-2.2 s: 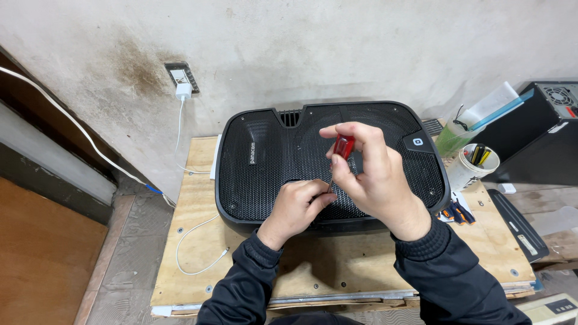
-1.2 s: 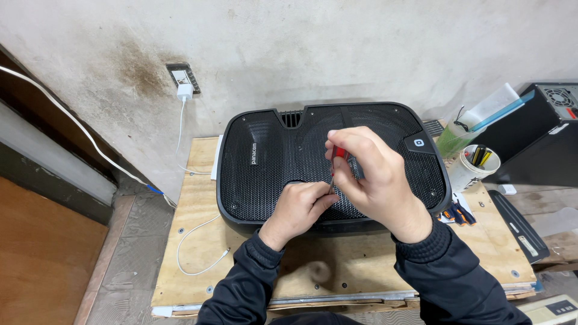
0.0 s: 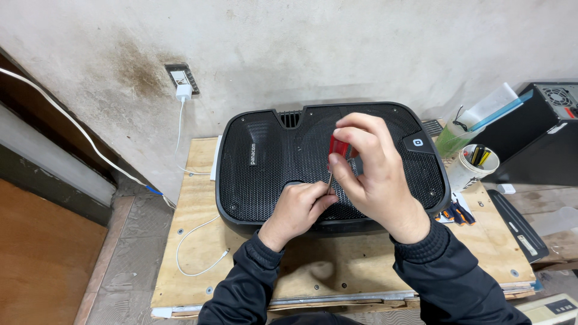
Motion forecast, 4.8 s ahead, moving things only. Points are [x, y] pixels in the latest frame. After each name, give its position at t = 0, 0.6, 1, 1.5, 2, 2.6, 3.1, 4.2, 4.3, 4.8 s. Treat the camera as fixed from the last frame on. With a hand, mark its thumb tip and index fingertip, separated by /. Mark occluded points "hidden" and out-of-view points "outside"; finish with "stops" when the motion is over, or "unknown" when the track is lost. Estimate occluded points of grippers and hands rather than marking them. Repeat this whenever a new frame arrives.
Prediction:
left hand: [337, 196]/[332, 196] [338, 195]/[329, 195] [338, 197]/[328, 199] [339, 196]/[329, 197] [334, 199]/[324, 205] [333, 197]/[327, 203] [335, 197]/[330, 200] [338, 199]/[331, 199] [337, 199]/[332, 197] [327, 209]/[327, 203]
right hand: [336, 152]/[337, 132] [331, 155]/[333, 129] [328, 156]/[334, 131] [330, 155]/[333, 129] [337, 158]/[338, 132] [336, 149]/[345, 131] [331, 151]/[350, 135] [334, 154]/[341, 125] stops

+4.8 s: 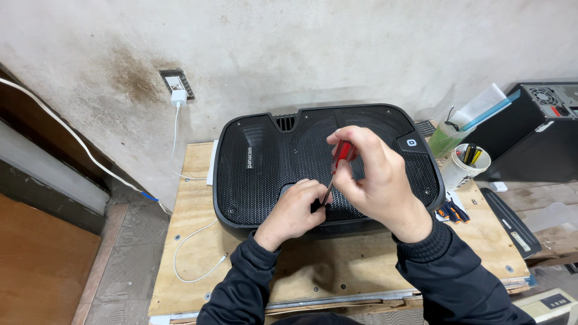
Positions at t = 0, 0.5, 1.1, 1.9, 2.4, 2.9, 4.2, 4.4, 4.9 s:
red-handled screwdriver: [342, 154] [337, 152] [338, 155] [343, 155] [340, 154] [340, 150] [345, 155] [349, 156] [374, 152]
left hand: [324, 209]/[324, 204] [326, 209]/[327, 204] [329, 209]/[323, 205] [323, 209]/[322, 207] [325, 208]/[322, 207] [329, 209]/[320, 206] [329, 207]/[322, 206] [330, 205]/[324, 205] [326, 197]/[326, 196]
right hand: [339, 156]/[337, 129] [331, 150]/[330, 126] [333, 154]/[328, 128] [343, 159]/[351, 137] [341, 155]/[339, 132] [337, 151]/[337, 125] [339, 157]/[344, 136] [343, 157]/[349, 135] [370, 155]/[390, 135]

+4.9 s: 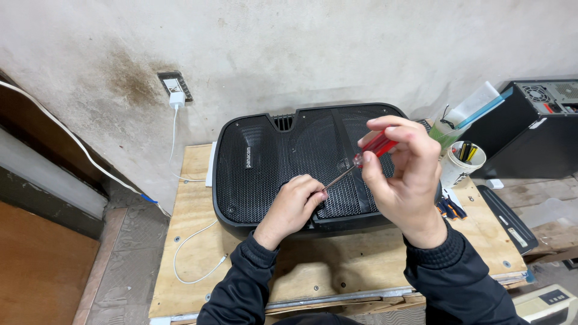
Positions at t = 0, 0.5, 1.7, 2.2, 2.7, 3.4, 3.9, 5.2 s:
red-handled screwdriver: [372, 149] [422, 195] [401, 268] [394, 265] [387, 262] [465, 213] [490, 192] [468, 152]
small dark screw: hidden [309, 215] hidden hidden [310, 257] stops
left hand: [325, 195]/[325, 195] [314, 191]/[308, 200] [302, 270]/[297, 275] [299, 268]/[300, 264] [380, 270]/[376, 263] [469, 227]/[462, 223] [487, 204]/[469, 202] [467, 166]/[448, 181]
right hand: [368, 152]/[388, 131] [427, 195]/[477, 192] [346, 302]/[328, 304] [388, 288]/[369, 285] [389, 270]/[375, 248] [463, 223]/[460, 191] [495, 202]/[492, 174] [469, 160]/[474, 138]

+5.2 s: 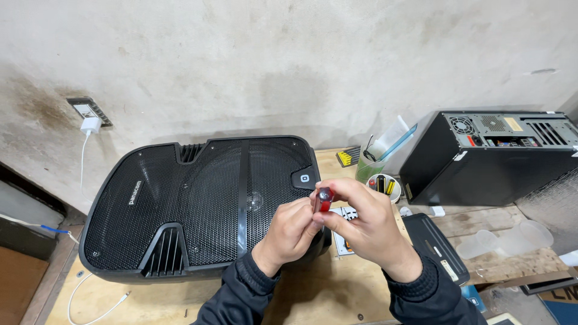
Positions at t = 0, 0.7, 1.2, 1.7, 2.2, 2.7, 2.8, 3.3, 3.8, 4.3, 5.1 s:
red-handled screwdriver: [322, 200] [323, 196] [316, 187] [313, 184] [312, 186] [313, 187] [314, 187] [315, 190] [318, 191] [314, 190] [326, 191]
left hand: [323, 215]/[314, 228] [318, 214]/[314, 224] [311, 209]/[312, 217] [310, 210]/[316, 213] [310, 209]/[312, 212] [308, 210]/[312, 212] [309, 209]/[313, 213] [310, 210]/[313, 217] [311, 210]/[314, 216] [311, 214]/[312, 219] [318, 219]/[314, 224]
right hand: [316, 212]/[320, 189] [317, 209]/[322, 184] [311, 201]/[315, 174] [309, 199]/[314, 171] [308, 200]/[312, 174] [307, 200]/[311, 174] [307, 201]/[312, 175] [309, 204]/[317, 178] [309, 202]/[320, 180] [310, 200]/[316, 180] [315, 202]/[327, 180]

